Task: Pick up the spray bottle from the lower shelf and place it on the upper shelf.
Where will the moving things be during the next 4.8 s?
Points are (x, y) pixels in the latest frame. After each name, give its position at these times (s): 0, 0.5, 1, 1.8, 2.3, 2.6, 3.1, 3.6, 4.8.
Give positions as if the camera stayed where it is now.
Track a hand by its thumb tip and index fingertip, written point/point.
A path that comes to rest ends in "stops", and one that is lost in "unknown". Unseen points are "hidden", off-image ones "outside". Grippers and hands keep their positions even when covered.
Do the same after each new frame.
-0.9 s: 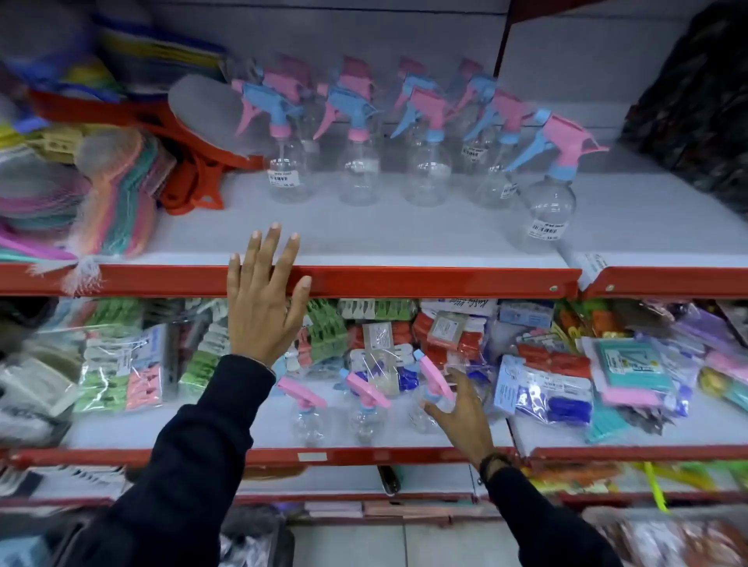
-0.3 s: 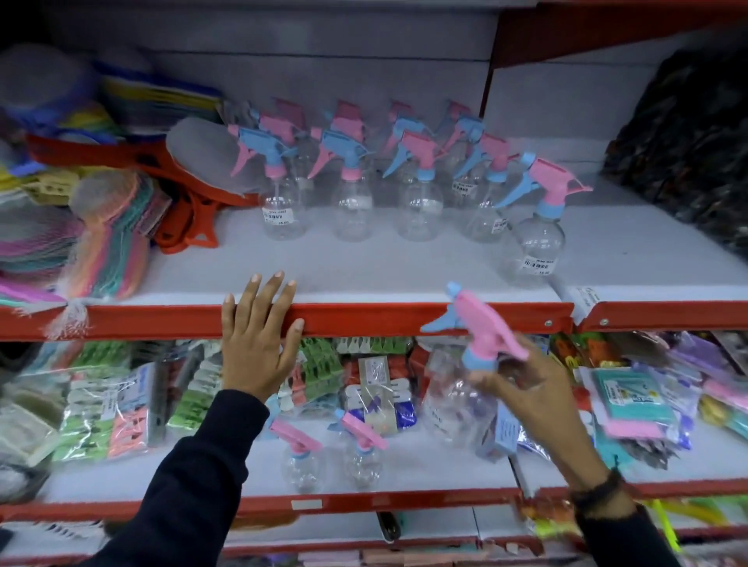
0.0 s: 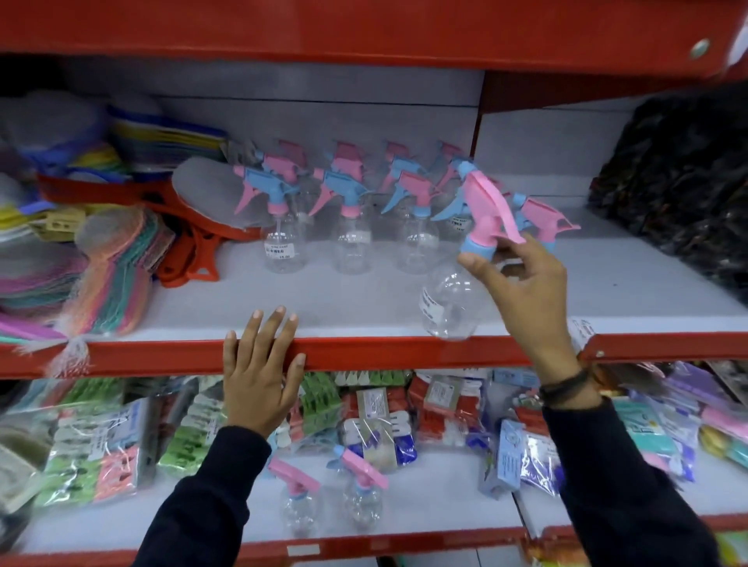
clear spray bottle with pink head: (464, 267) (429, 262) stops
clear spray bottle with pink head: (363, 495) (363, 495) (363, 495) (362, 472) (345, 267) (339, 261) (339, 260) (333, 260) (333, 260)
clear spray bottle with pink head: (298, 500) (298, 500) (298, 500) (298, 500) (298, 500) (298, 500) (298, 500) (298, 500) (248, 253)
left hand: (298, 347)/(288, 313) (299, 347)/(290, 313) (293, 348)/(286, 312) (233, 346)/(226, 310) (232, 345)/(226, 310) (232, 346)/(225, 310) (232, 345)/(226, 309) (205, 349)/(199, 310) (204, 350)/(201, 311)
right hand: (461, 255)/(477, 243) (425, 250)/(439, 244) (435, 258)/(451, 239) (362, 474)/(368, 456) (343, 259)/(360, 244) (330, 247)/(345, 236) (336, 248)/(350, 233) (267, 479)/(301, 423) (228, 236)/(251, 228)

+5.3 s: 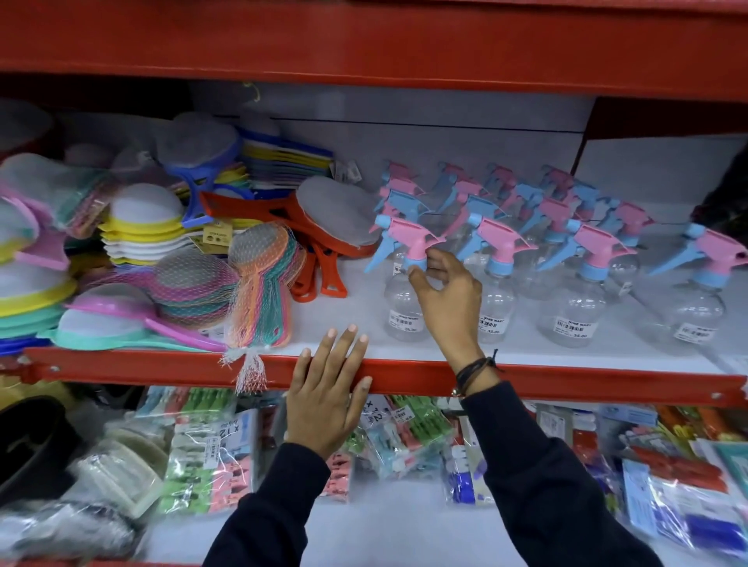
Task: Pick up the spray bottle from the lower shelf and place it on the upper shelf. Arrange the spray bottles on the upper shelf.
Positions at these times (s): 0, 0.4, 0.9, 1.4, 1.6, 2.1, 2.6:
clear spray bottle with pink head: (586, 290) (586, 290) (586, 290) (586, 290) (586, 290) (597, 290) (630, 293)
left hand: (365, 367)/(359, 330) (386, 334)/(371, 293) (388, 322)/(377, 286) (499, 324)/(464, 279) (495, 329)/(463, 286) (597, 331)/(557, 283) (646, 319)/(626, 278)
right hand: (413, 268)/(424, 252) (442, 294)/(440, 281) (443, 301)/(428, 299) (549, 285)/(512, 296) (557, 285)/(520, 310) (669, 286)/(616, 286) outside/(715, 287)

